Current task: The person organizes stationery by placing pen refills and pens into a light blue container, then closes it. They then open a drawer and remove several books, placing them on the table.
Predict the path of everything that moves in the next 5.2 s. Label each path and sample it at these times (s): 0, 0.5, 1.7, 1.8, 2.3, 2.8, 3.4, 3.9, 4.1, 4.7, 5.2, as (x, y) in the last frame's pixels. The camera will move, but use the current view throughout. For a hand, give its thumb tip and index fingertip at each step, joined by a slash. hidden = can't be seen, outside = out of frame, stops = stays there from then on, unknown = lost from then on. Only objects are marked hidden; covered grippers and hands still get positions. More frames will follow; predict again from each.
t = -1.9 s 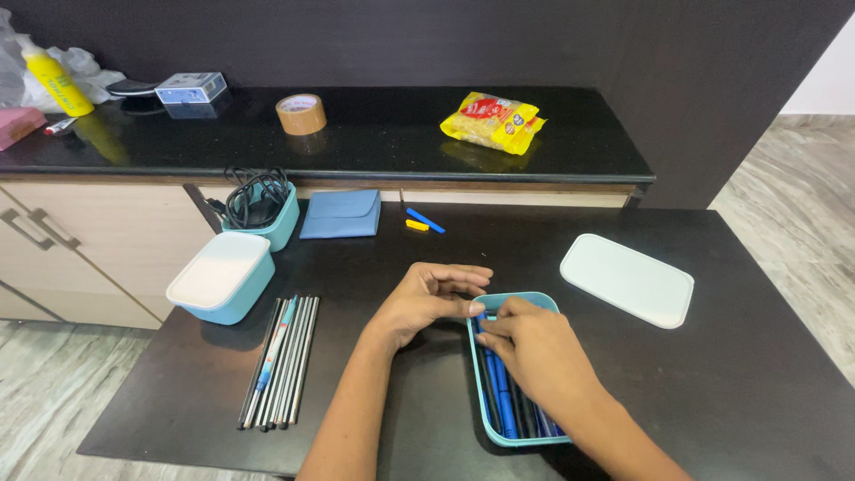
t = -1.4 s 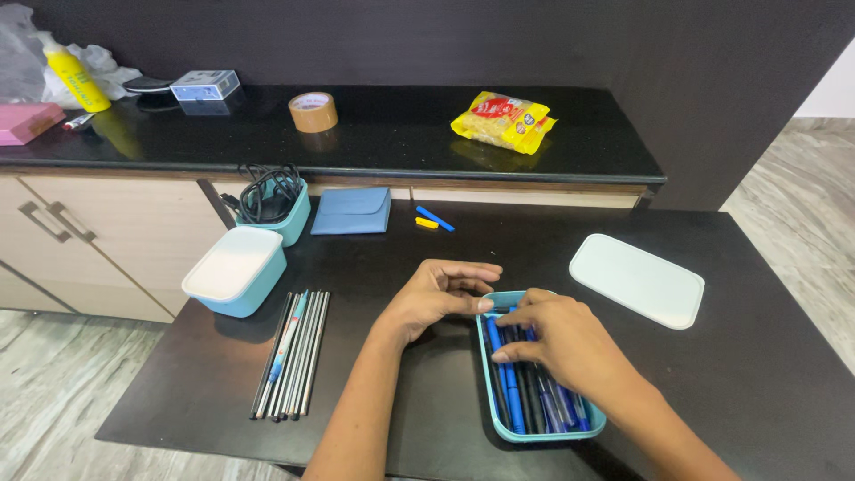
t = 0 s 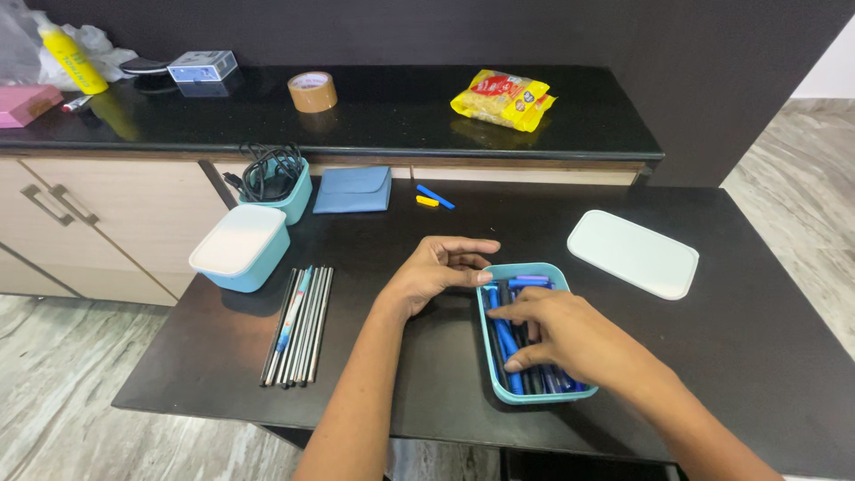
short blue pen piece: (436, 196) (436, 196) (436, 196) (436, 196) (429, 193) (468, 190) (549, 246) (560, 311) (559, 320) (549, 326) (552, 343)
left hand: (487, 281)/(495, 248) (487, 284)/(496, 249) (420, 204)/(417, 198) (414, 202)/(413, 193) (404, 197)/(404, 193) (422, 198)/(419, 192) (473, 276)/(468, 245) (486, 297)/(484, 261) (489, 299)/(484, 265) (493, 305)/(488, 272) (454, 257)/(456, 253)
right hand: (510, 375)/(487, 311) (506, 364)/(497, 293) (488, 202)/(485, 192) (479, 203)/(476, 191) (444, 205)/(443, 193) (490, 196)/(484, 185) (572, 268)/(561, 249) (592, 331)/(570, 312) (590, 339)/(568, 315) (562, 347)/(560, 334) (576, 346)/(575, 332)

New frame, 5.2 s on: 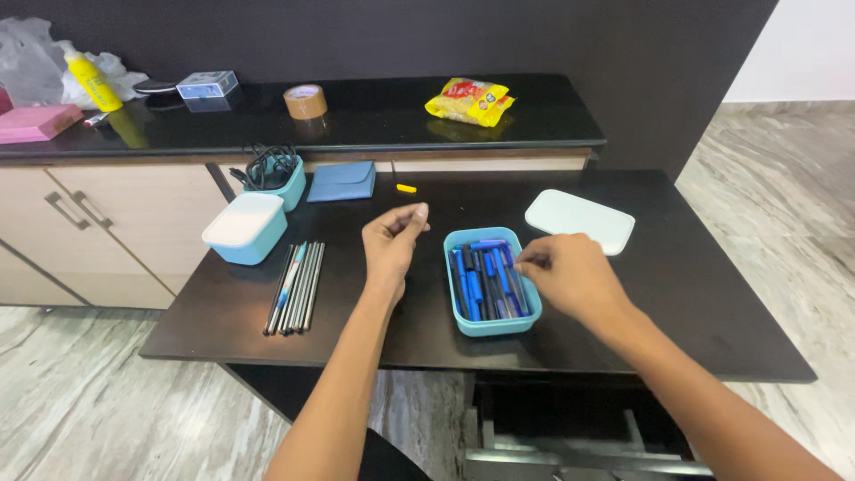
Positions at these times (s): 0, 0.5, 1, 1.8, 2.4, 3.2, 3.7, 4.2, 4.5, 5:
yellow pen cap: (406, 188) (406, 188) (406, 188) (406, 188) (406, 188) (406, 188) (406, 188) (424, 187) (446, 191) (486, 197)
dark drawer with metal handle: (577, 430) (610, 451) (596, 467) (608, 471) (612, 472) hidden hidden hidden hidden (573, 397)
left hand: (424, 210)/(427, 209) (585, 460)/(578, 442) (566, 465)/(550, 441) outside outside/(634, 463) (424, 210)/(421, 208) (408, 189)/(406, 160) (418, 187)/(418, 185) (445, 190)/(443, 186) (470, 208)/(471, 205)
right hand: (517, 266)/(517, 259) (632, 442)/(620, 430) (560, 383)/(564, 367) outside (667, 444)/(675, 457) (525, 203)/(523, 199) (472, 207)/(466, 192) (448, 207)/(442, 173) (447, 181)/(441, 176) (496, 194)/(487, 185)

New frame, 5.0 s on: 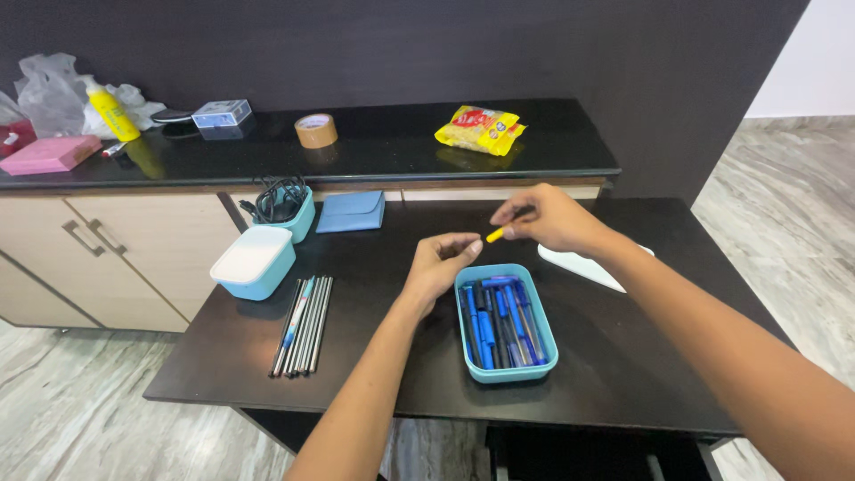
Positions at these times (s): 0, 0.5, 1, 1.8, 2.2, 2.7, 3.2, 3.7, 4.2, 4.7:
yellow pen cap: (496, 234) (493, 276) (469, 276) (494, 297) (502, 303) (504, 305) (500, 304) stops
left hand: (479, 246)/(480, 241) (468, 249)/(479, 253) (462, 249)/(476, 258) (476, 253)/(481, 262) (473, 254)/(480, 265) (469, 256)/(475, 258) (400, 266)/(408, 264) (257, 305)/(259, 302) (287, 322)/(274, 313) (284, 315)/(272, 314)
right hand: (507, 233)/(497, 223) (505, 275)/(499, 267) (483, 274)/(481, 272) (503, 299)/(490, 288) (510, 305)/(499, 303) (508, 303)/(497, 297) (429, 297)/(420, 290) (332, 307)/(323, 301) (290, 291)/(278, 287) (290, 301)/(292, 303)

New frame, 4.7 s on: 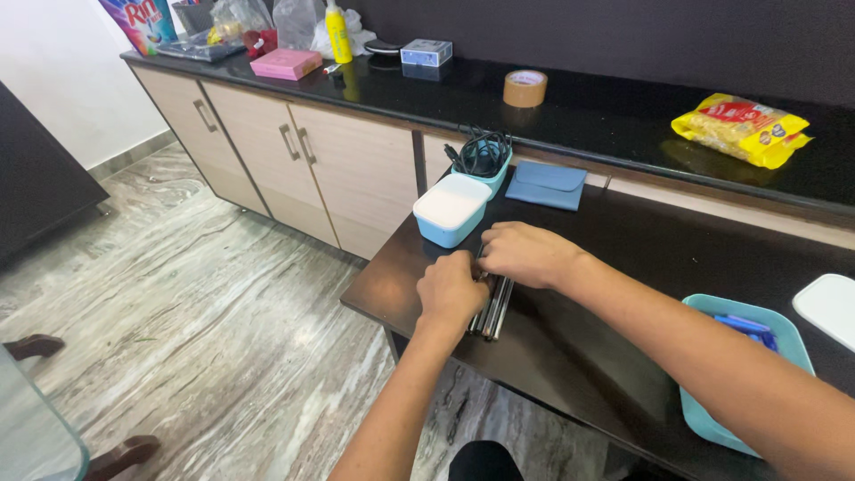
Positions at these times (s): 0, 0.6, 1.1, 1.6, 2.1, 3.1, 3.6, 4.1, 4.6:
light blue and white pen: (483, 275) (479, 269) (579, 242) (796, 265) (795, 353) (797, 393) (801, 400) (792, 398) (792, 398)
left hand: (486, 278)/(472, 272) (485, 271)/(480, 261) (606, 248)/(595, 237) (719, 279)/(697, 253) (740, 326)/(711, 280) (770, 341)/(761, 313) (771, 340)/(766, 315) (766, 339)/(764, 316) (752, 323)/(748, 302)
right hand: (500, 267)/(500, 269) (514, 259)/(507, 256) (631, 252)/(626, 240) (813, 279)/(804, 221) (798, 356)/(811, 289) (802, 377)/(803, 334) (802, 377)/(806, 338) (802, 380)/(812, 360) outside

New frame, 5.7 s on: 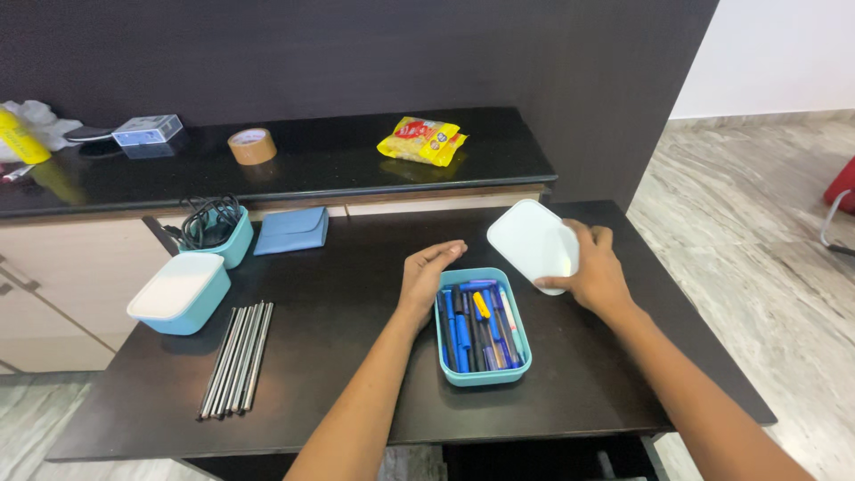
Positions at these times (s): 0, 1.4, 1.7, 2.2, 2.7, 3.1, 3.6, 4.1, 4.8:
large light blue container: (481, 327) (481, 335) (485, 343) (484, 332) (476, 340) (522, 274) (550, 240) (552, 226) (537, 215)
white rectangular lid: (534, 246) (475, 319) (482, 327) (482, 322) (475, 328) (523, 260) (553, 227) (555, 213) (537, 203)
left hand: (457, 250)/(463, 244) (450, 277)/(455, 260) (444, 285)/(442, 276) (450, 292)/(443, 303) (445, 293)/(436, 311) (499, 238)/(497, 238) (556, 246)/(508, 204) (554, 233)/(522, 199) (513, 203)/(497, 194)
right hand: (539, 286)/(569, 222) (485, 305)/(490, 289) (486, 314)/(502, 272) (496, 315)/(511, 278) (483, 328)/(498, 289) (524, 263)/(554, 235) (561, 219)/(571, 200) (557, 207)/(584, 196) (549, 187)/(555, 185)

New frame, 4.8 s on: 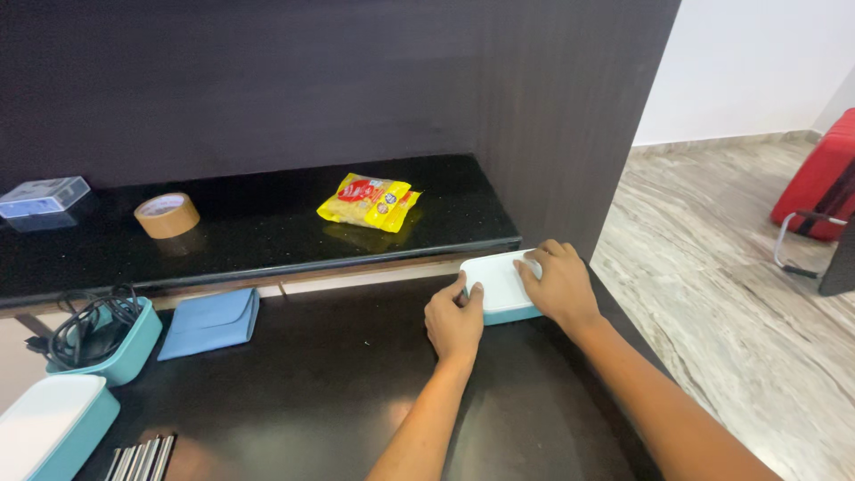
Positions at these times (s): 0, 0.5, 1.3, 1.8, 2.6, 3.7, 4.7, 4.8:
small blue container with white lid: (51, 430) (51, 430) (51, 430) (51, 430) (56, 435) (349, 334) (429, 302) (433, 297)
left hand: (481, 286)/(462, 273) (481, 284)/(460, 270) (346, 403)/(337, 386) outside outside (359, 407)/(259, 343) (465, 331)/(425, 304) (467, 328)/(429, 300)
right hand: (522, 264)/(528, 258) (527, 263)/(533, 268) (492, 312)/(505, 283) (171, 454)/(189, 444) (61, 446)/(75, 397) (359, 319)/(362, 300) (519, 301)/(531, 281) (517, 298)/(528, 278)

